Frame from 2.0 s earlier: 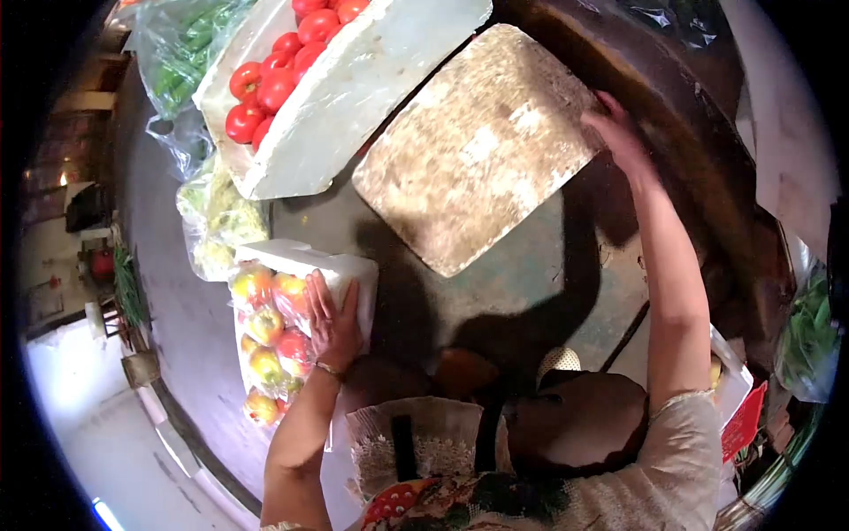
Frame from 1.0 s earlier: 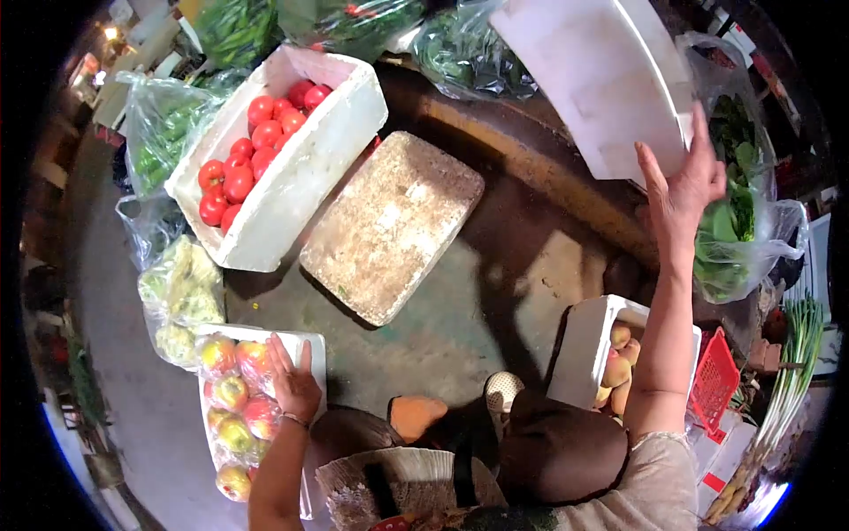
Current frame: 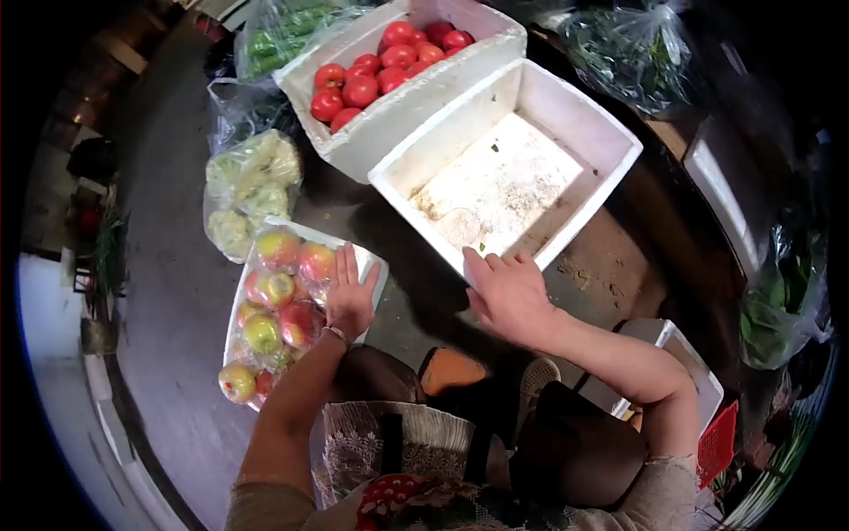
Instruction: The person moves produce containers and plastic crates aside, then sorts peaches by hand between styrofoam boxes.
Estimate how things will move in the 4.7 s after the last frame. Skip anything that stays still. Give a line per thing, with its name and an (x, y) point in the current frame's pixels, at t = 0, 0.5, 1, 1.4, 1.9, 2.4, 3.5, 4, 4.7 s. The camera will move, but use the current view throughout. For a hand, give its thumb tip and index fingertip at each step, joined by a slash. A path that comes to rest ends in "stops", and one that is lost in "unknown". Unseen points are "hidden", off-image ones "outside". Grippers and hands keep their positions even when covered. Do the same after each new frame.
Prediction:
dirty styrofoam lid: hidden hidden hidden hidden hidden hidden (542, 210) (719, 369) (715, 517)
white stained styrofoam box: (504, 173) (503, 162) (503, 166) (510, 169) (503, 184) (489, 181) (255, 145) (444, 154) (509, 160)
left hand: (363, 290)/(374, 262) (368, 292)/(376, 263) (368, 294)/(380, 260) (423, 227)/(417, 218) (410, 233)/(431, 231) (393, 247)/(409, 243) (298, 311)/(321, 297) (414, 283)/(436, 274) (443, 278)/(454, 275)
right hand: (480, 294)/(474, 256) (449, 269)/(454, 238) (648, 186)/(650, 174) (621, 152)/(604, 150) (610, 183)/(596, 181) (600, 172)/(583, 175) (604, 236)/(618, 225) (720, 441)/(724, 422) (689, 483)/(684, 479)

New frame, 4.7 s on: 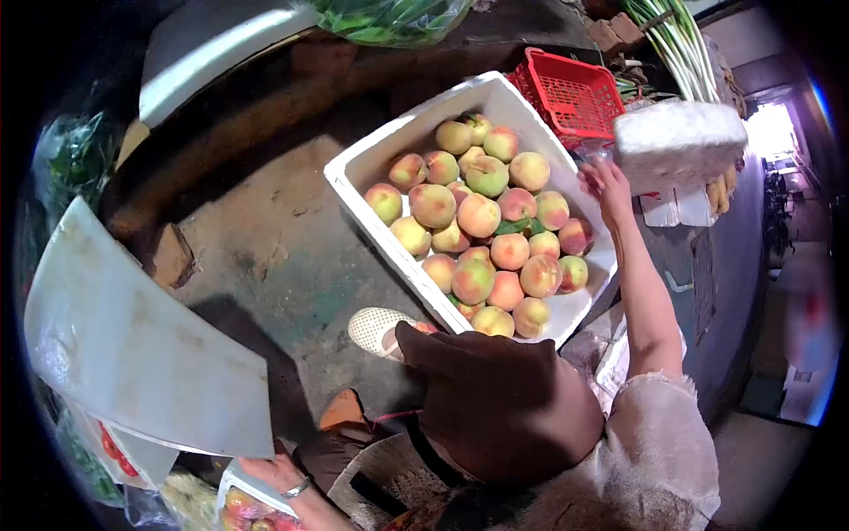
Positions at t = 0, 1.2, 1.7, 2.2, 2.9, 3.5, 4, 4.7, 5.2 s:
white stained styrofoam box: (139, 352) (139, 345) (123, 418) (139, 514) outside (176, 526) (173, 507) (143, 383) (130, 371)
red plastic basket: (570, 97) (562, 97) (588, 30) (173, 263) (174, 328) (171, 319) (163, 330) hidden hidden
left hand: (230, 441)/(232, 423) (229, 442)/(232, 431) (229, 489)/(223, 472) outside outside outside outside (215, 480)/(198, 462) (182, 461)/(170, 460)
right hand: (600, 158)/(591, 158) (589, 111)/(597, 119) (749, 54)/(731, 33) unknown

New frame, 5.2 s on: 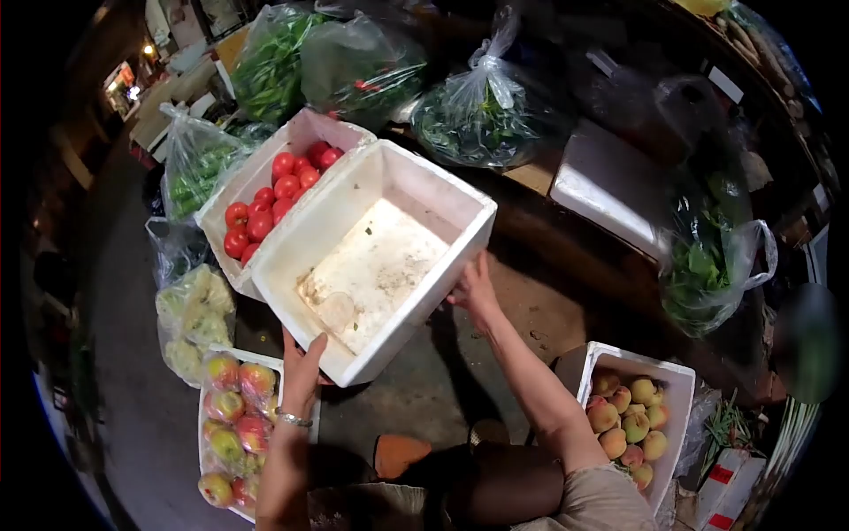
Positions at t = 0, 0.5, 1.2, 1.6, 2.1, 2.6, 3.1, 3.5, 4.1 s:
white stained styrofoam box: (374, 259) (373, 258) (375, 257) (373, 263) (373, 267) (366, 272) (368, 271) (393, 279) (393, 279)
left hand: (323, 337)/(299, 314) (358, 368)/(325, 322) (376, 363)/(364, 339) (374, 362)/(364, 333) (374, 366)/(370, 331) (372, 367)/(369, 331) (378, 374)/(372, 331) (441, 431)/(457, 405) (478, 439)/(490, 413)
right hand: (466, 262)/(481, 250) (453, 290)/(468, 272) (481, 342)/(474, 331) (508, 371)/(502, 361) (509, 388)/(502, 380) (499, 395)/(492, 388) (490, 395)/(483, 388) (562, 388)/(559, 371) (594, 417)/(609, 397)

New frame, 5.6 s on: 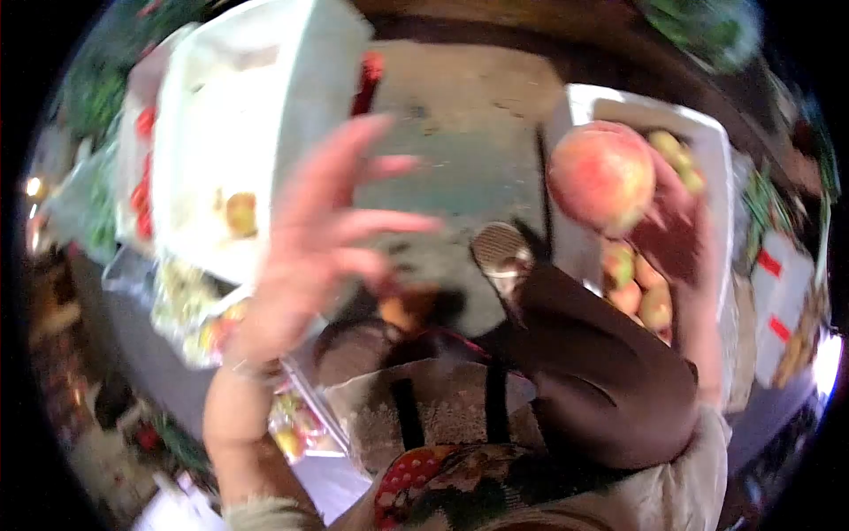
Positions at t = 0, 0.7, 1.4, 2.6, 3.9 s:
red-orange peach: (601, 175) (233, 170) (248, 218) stops
left hand: (333, 249)/(369, 126) (251, 175)/(226, 149) (228, 157)/(335, 117) (172, 190)/(259, 121) (205, 147)/(237, 115)
right hand: (690, 184)/(629, 139) (662, 203)/(668, 167) (607, 153)/(614, 123) (608, 173)/(607, 145) (604, 182)/(618, 156)

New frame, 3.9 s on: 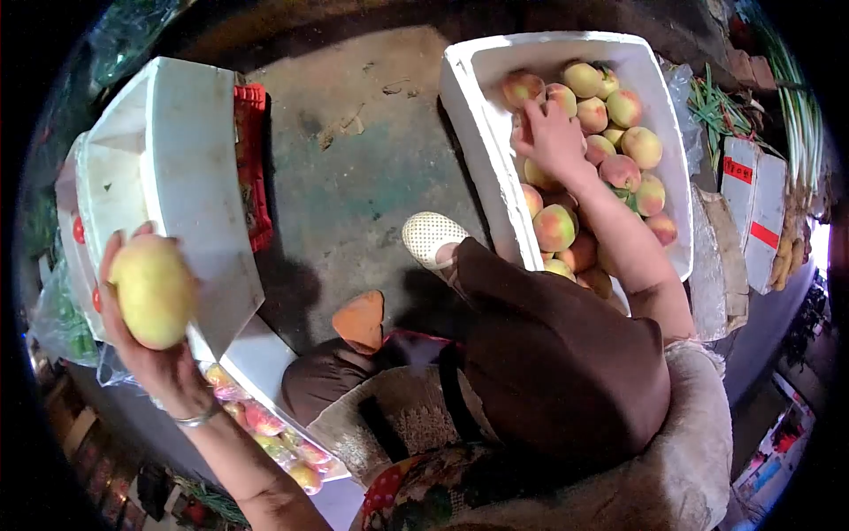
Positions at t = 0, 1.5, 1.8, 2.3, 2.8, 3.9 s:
pink and yellow peach: hidden (134, 203) (154, 182) stops
red blushed peach: hidden hidden hidden (467, 1) (157, 225) (149, 246)
pale green peach: hidden hidden hidden (435, 19) hidden (150, 210)
left hand: (103, 280)/(121, 233) (142, 274)/(115, 266) (178, 324)/(151, 318) (170, 307)/(148, 298) (174, 310)/(152, 303) (173, 302)/(166, 292)
right hand: (522, 137)/(530, 104) (515, 120)/(531, 84) (515, 113)/(532, 81) (427, 14)/outside (147, 260)/(128, 221) (535, 144)/(542, 128)

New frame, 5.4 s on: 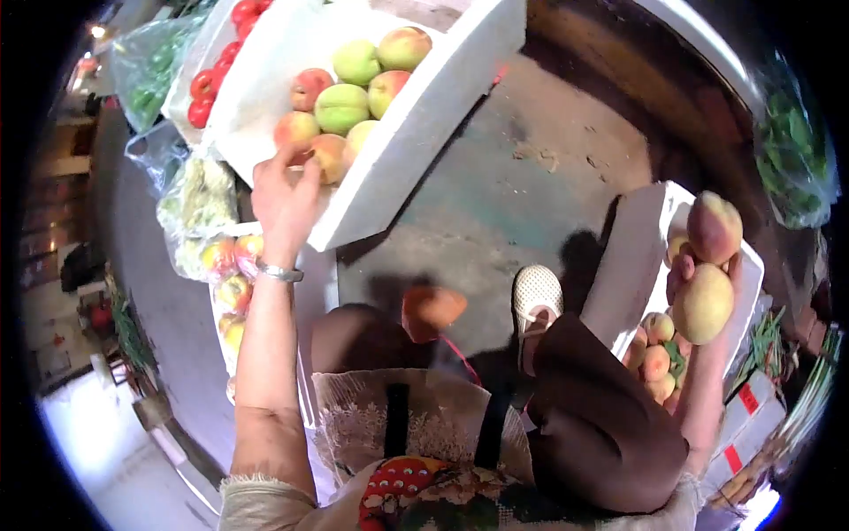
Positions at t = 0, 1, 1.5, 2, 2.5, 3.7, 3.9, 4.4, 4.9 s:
dark red peach: (714, 227) (365, 23) stops
large yellow peach: (703, 303) (321, 29) stops
yellow-green peach: hidden hidden hidden hidden (720, 312) hidden hidden (698, 146) outside
yellow peach with pink blush: hidden hidden hidden hidden hidden (653, 309) (650, 317) (698, 239) outside
right hand: (734, 247)/(691, 229) (703, 107)/(699, 93) (722, 245)/(724, 237) (700, 243)/(684, 230) (734, 290)/(721, 291) (639, 286)/(656, 259) (637, 282)/(655, 264) (740, 175)/(662, 171) outside

